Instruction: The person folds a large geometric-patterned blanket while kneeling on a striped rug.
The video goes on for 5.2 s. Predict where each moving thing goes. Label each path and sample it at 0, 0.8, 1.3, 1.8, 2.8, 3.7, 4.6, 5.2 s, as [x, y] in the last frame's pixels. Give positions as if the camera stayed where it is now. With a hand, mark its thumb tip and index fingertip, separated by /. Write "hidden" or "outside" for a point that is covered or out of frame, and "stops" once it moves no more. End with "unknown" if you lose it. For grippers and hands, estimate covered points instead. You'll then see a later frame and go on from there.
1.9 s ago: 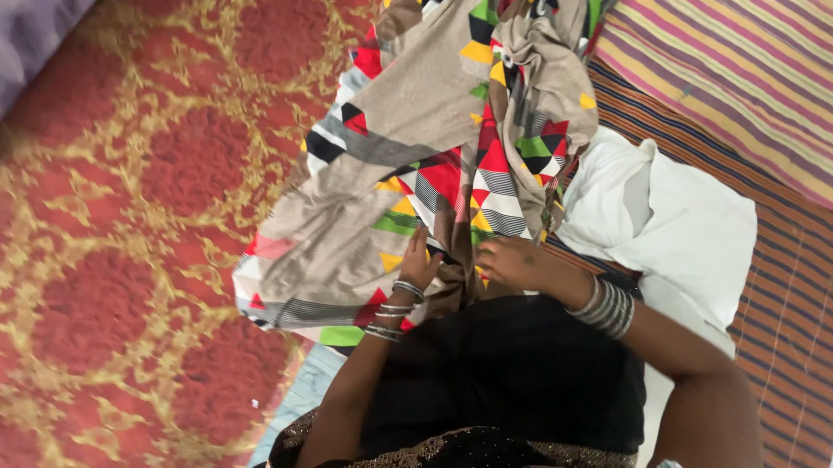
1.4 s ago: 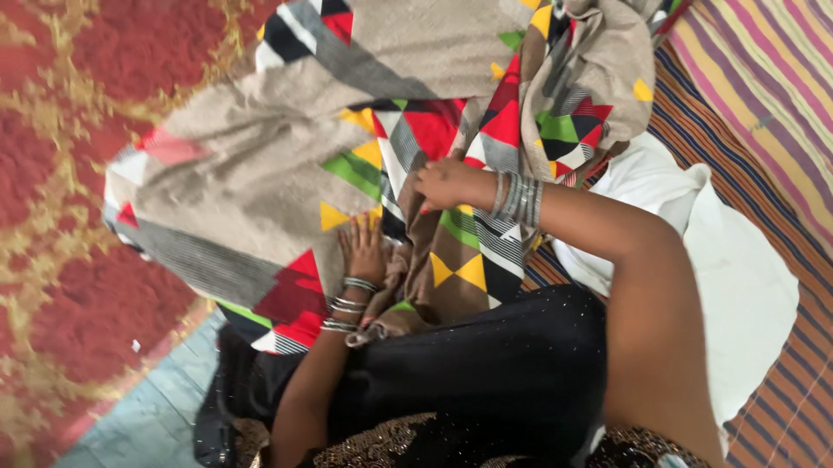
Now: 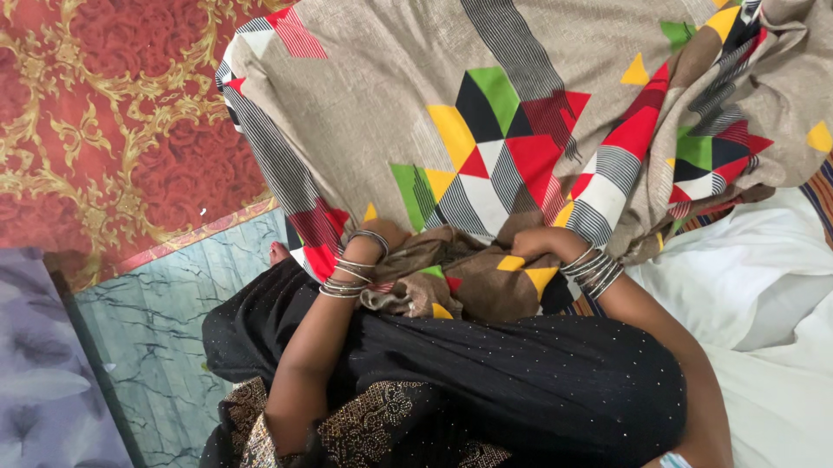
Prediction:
geometric-patterned blanket: [508, 143] [505, 150] [492, 146] [478, 141] [481, 150] [492, 162] [502, 157] [521, 160]
left hand: [410, 239]/[401, 238] [414, 248]/[396, 244] [350, 210]/[353, 188] [302, 197]/[290, 205] [278, 221]/[261, 217] [417, 262]/[425, 250] [457, 292]/[487, 276] [479, 280]/[490, 276]
right hand: [514, 261]/[520, 260] [513, 274]/[522, 276] [467, 226]/[465, 202] [469, 214]/[464, 212] [479, 235]/[480, 232] [493, 246]/[494, 243] [516, 264]/[533, 278] [617, 252]/[626, 236]

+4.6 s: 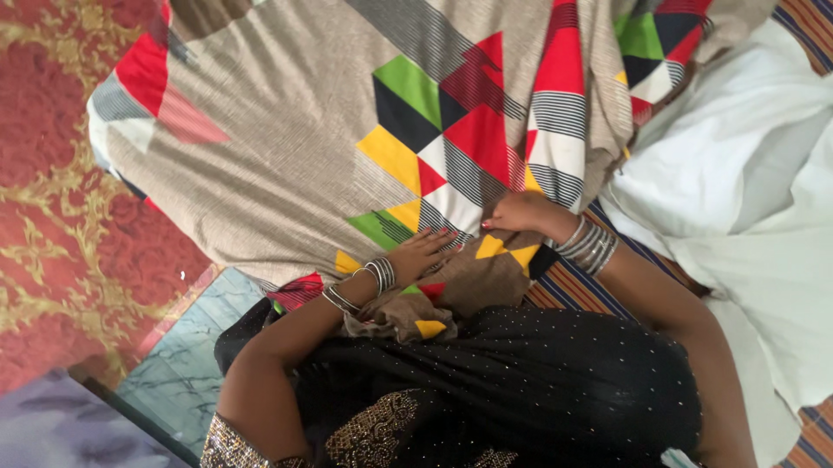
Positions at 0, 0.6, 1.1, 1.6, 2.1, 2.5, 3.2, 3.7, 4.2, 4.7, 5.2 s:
geometric-patterned blanket: [416, 137] [434, 151] [429, 148] [430, 168] [633, 74] [633, 74] [520, 157] [537, 153] [557, 159] [561, 162] [563, 166]
white pillow with open-flap pillowcase: [748, 195] [748, 195] [813, 236] outside [397, 176] [331, 122] [299, 96] stops
left hand: [438, 275]/[461, 247] [453, 258]/[463, 249] [490, 226]/[497, 207] [500, 189]/[522, 180] [372, 203]/[409, 191] [258, 195]/[275, 183] [466, 172]/[466, 149] [573, 217]/[558, 182] [566, 228]/[555, 195] [563, 252]/[564, 182] [566, 269]/[576, 198]
right hand: [486, 224]/[508, 230] [580, 180]/[583, 161] [719, 185]/[740, 185] outside [437, 335]/[424, 336] [378, 318]/[334, 287] [544, 98]/[543, 74] [650, 154]/[670, 120] [733, 232]/[739, 239] [694, 188]/[704, 176] [707, 190]/[688, 182]

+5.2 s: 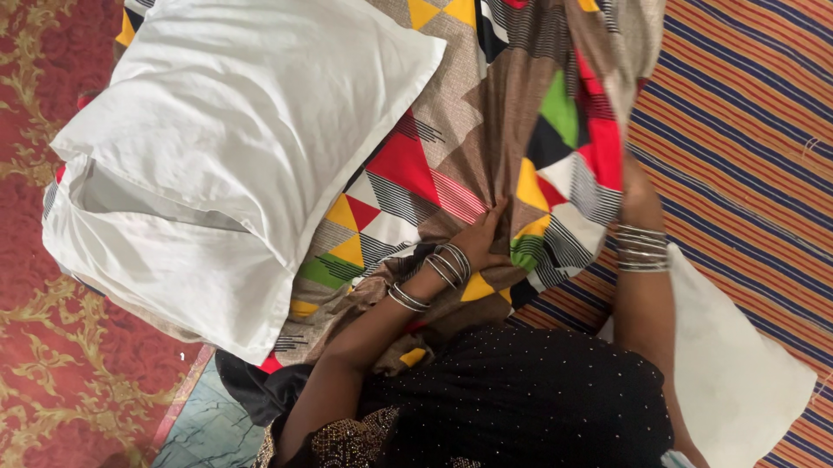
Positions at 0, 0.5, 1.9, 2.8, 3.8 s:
geometric-patterned blanket: [475, 169] [519, 179] [492, 196] [507, 202] [525, 50]
left hand: [512, 266]/[504, 195] [499, 262]/[489, 211] [417, 303]/[408, 281] [434, 242]/[427, 226] [432, 205]/[420, 166]
right hand: [615, 158]/[599, 155] [743, 211]/[734, 206] [581, 184]/[611, 159] [484, 197]/[499, 164] [463, 180]/[471, 146]

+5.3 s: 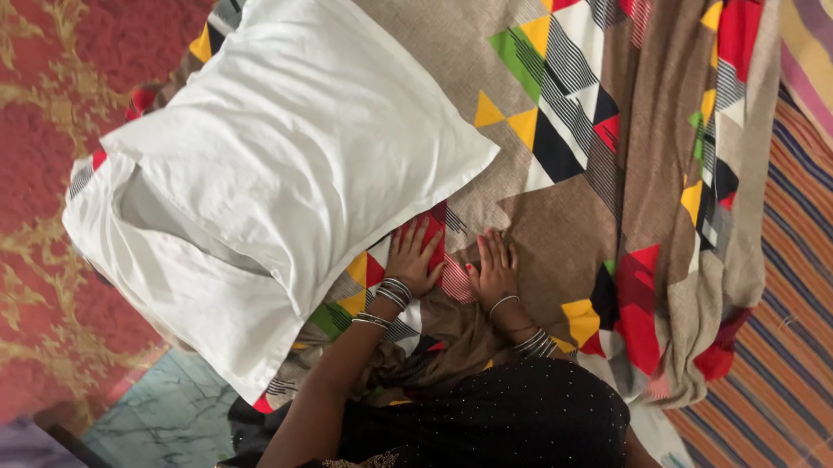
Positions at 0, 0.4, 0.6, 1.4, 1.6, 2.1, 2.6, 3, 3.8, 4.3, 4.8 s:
geometric-patterned blanket: [547, 202] [547, 202] [547, 202] [547, 202] [547, 202] [547, 202] [547, 202] [547, 202] [477, 373] [467, 387] [500, 454]
plain off-white pillow: [657, 436] [657, 436] [657, 436] [657, 436] [657, 436] [657, 436] outside outside [248, 181] stops
left hand: [444, 265]/[440, 227] [443, 262]/[438, 226] [441, 263]/[437, 227] [442, 266]/[438, 229] [444, 264]/[440, 228] [444, 264]/[439, 226] [399, 300]/[403, 259] [363, 342]/[378, 303] [367, 341]/[380, 305] [356, 395]/[373, 355] [369, 401]/[380, 351]
right hand: [470, 264]/[481, 235] [467, 267]/[477, 240] [466, 267]/[476, 240] [463, 275]/[469, 237] [465, 273]/[469, 236] [480, 303]/[496, 282] outside outside [438, 406]/[463, 412] [453, 404]/[463, 395] outside

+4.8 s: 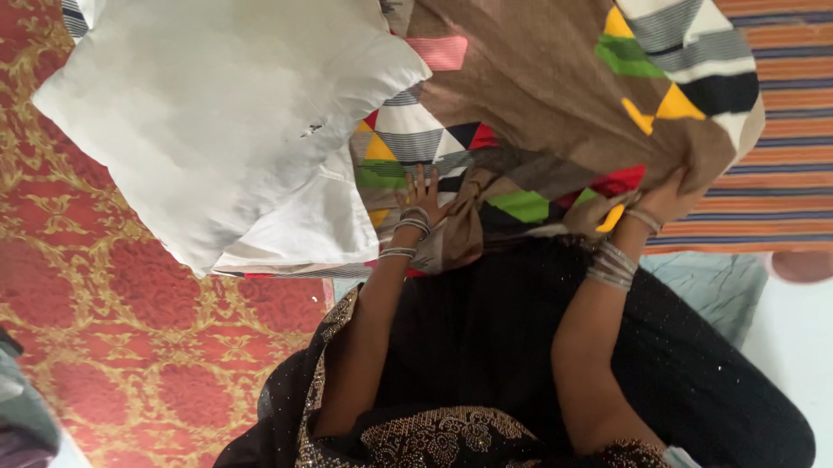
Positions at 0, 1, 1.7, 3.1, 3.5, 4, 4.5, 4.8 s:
geometric-patterned blanket: [540, 110] [495, 103] [512, 156] [511, 175] [508, 180] [506, 175] [515, 162] [515, 148]
left hand: [456, 203]/[434, 166] [446, 205]/[433, 163] [450, 197]/[433, 171] [482, 248]/[485, 229] [473, 255]/[475, 241] [483, 281]/[478, 277] [540, 241]/[540, 226] [579, 229]/[590, 196]
right hand: [687, 159]/[709, 157] [511, 170]/[552, 158] [671, 221]/[684, 214] [517, 280]/[526, 272] [488, 256]/[489, 248] [500, 273]/[503, 269] [656, 211]/[699, 206] [677, 201]/[732, 202]

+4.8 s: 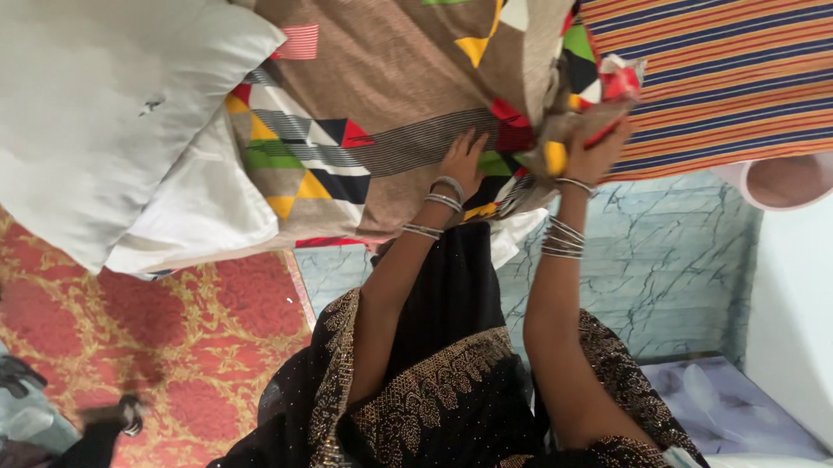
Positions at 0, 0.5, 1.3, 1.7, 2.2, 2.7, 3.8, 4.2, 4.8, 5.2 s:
geometric-patterned blanket: [416, 104] [408, 97] [435, 91] [436, 88] [432, 84] [441, 75] outside outside outside outside
left hand: [480, 174]/[483, 136] [486, 177]/[500, 127] [509, 196]/[508, 125] [509, 193]/[508, 123] [509, 194]/[506, 124] [507, 195]/[502, 124] [471, 179]/[494, 175] [486, 155]/[494, 153] outside outside
right hand: [574, 124]/[629, 112] [604, 142]/[608, 129] [509, 170]/[518, 149] [591, 154]/[615, 138] [561, 153]/[592, 144] [565, 151]/[592, 142] [565, 158]/[588, 154] [572, 164]/[587, 160] [554, 162]/[578, 163] [547, 163]/[572, 160]

